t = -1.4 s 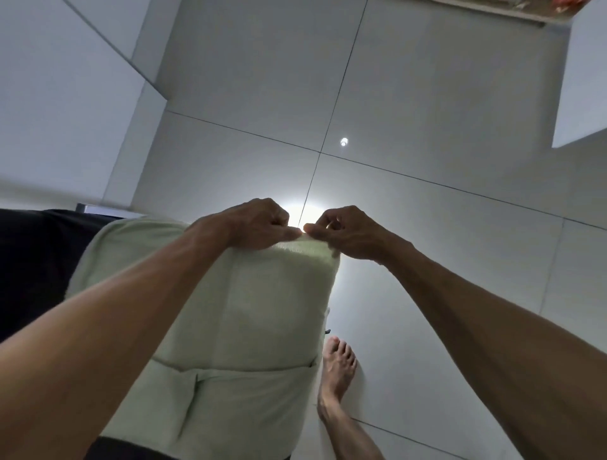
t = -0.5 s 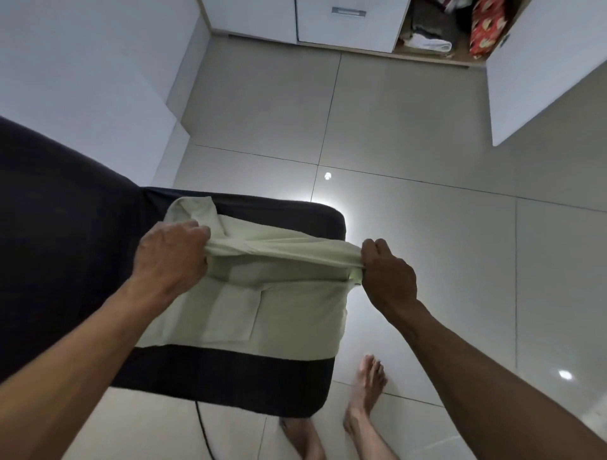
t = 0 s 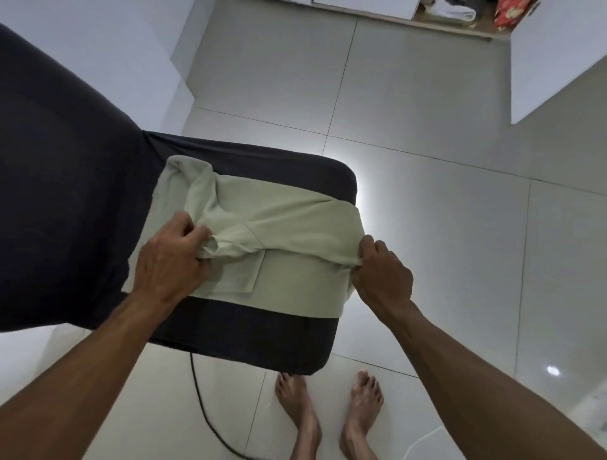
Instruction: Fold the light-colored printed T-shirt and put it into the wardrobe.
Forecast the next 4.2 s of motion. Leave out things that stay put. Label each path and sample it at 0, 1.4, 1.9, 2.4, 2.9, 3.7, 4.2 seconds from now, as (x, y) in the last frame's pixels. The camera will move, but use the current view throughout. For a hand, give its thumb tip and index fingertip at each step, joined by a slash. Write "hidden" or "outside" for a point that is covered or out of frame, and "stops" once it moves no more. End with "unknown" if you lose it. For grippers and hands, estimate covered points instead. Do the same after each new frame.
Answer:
light green printed T-shirt: (251, 242) (245, 240) (243, 235) (252, 244) (250, 240) (242, 237) (224, 245)
left hand: (200, 255)/(201, 241) (150, 168)/(151, 173) (230, 185)/(220, 173) (279, 208)/(260, 196) (293, 254)/(286, 253) (215, 285)/(205, 290) (166, 229)/(161, 235)
right hand: (373, 271)/(368, 255) (282, 256)/(270, 248) (321, 259)/(311, 243) (367, 296)/(361, 278) (357, 275)/(348, 264) (241, 281)/(223, 248) (220, 225)/(226, 229)

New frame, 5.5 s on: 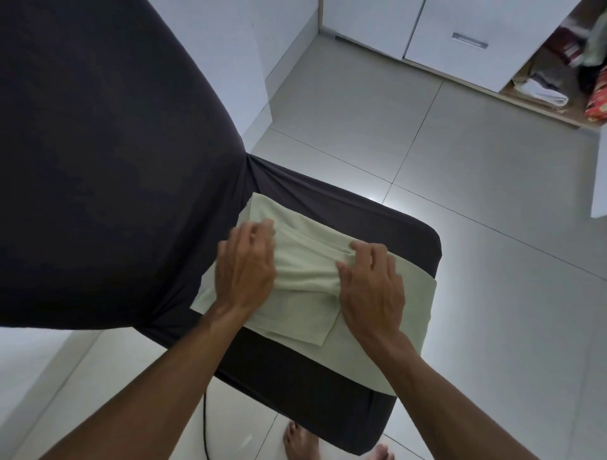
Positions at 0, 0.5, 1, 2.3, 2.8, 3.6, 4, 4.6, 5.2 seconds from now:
light green printed T-shirt: (313, 289) (309, 285) (316, 281) (331, 293) (365, 311) (439, 343) (503, 364) (468, 329) (320, 285)
left hand: (269, 238)/(270, 222) (285, 229)/(268, 199) (302, 260)/(292, 239) (428, 330)/(424, 340) (425, 343)/(399, 353) (553, 401)/(509, 394) outside/(588, 436) (474, 373)/(471, 377) (238, 263)/(242, 266)
right hand: (344, 261)/(353, 250) (310, 279)/(320, 263) (331, 268)/(329, 244) (431, 309)/(423, 276) (427, 334)/(404, 312) (534, 373)/(514, 360) outside/(573, 363) (490, 287)/(489, 289) (269, 220)/(271, 225)

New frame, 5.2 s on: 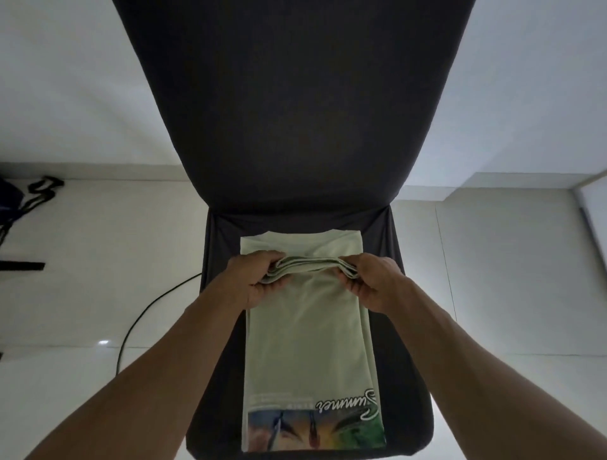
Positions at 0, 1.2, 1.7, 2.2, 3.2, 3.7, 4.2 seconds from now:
light green printed T-shirt: (308, 337) (308, 330) (307, 333) (308, 339) (320, 350) (318, 315) (318, 323)
left hand: (290, 256)/(289, 260) (272, 289)/(245, 272) (263, 404)/(236, 403) (299, 412)/(270, 397) (312, 324)/(344, 330) (242, 271)/(284, 290) (269, 338)/(294, 353)
right hand: (339, 261)/(336, 264) (346, 291)/(363, 285) (363, 400)/(370, 410) (357, 407)/(364, 426) (360, 324)/(334, 349) (367, 269)/(346, 274) (361, 321)/(362, 315)

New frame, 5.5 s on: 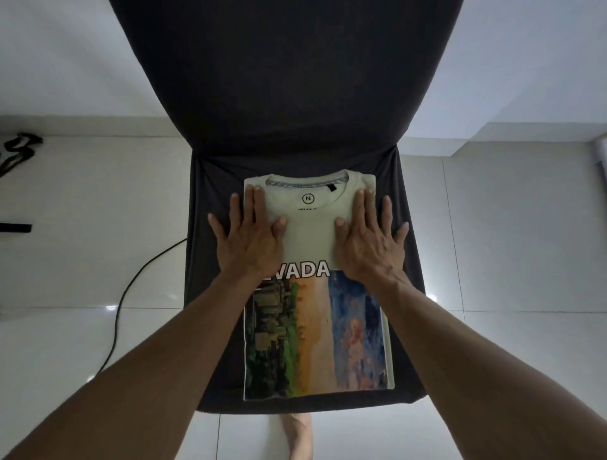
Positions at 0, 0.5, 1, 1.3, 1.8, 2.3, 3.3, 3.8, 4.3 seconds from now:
light green printed T-shirt: (313, 283) (313, 283) (312, 284) (313, 283) (491, 303) hidden hidden hidden outside
left hand: (280, 216)/(255, 187) (273, 329)/(238, 304) (276, 263)/(258, 267) (279, 257)/(280, 248) (480, 240)/(483, 235) unknown
right hand: (343, 217)/(364, 191) (354, 322)/(383, 291) (345, 273)/(355, 287) (355, 250)/(352, 271) (568, 259)/(531, 252) unknown

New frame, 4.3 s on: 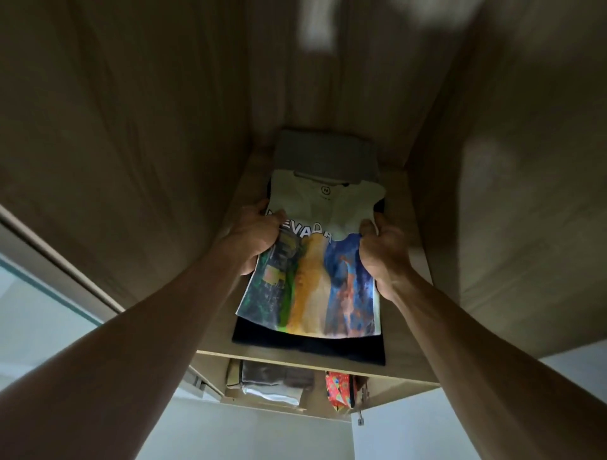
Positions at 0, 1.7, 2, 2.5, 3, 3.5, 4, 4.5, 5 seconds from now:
light green printed T-shirt: (318, 254) (319, 270) (319, 270) (319, 270) (319, 270) (319, 270) (319, 270) hidden hidden
left hand: (285, 210)/(286, 206) (292, 278)/(284, 252) (235, 288)/(231, 253) unknown
right hand: (361, 217)/(359, 217) (336, 286)/(354, 263) (382, 308)/(405, 264) unknown

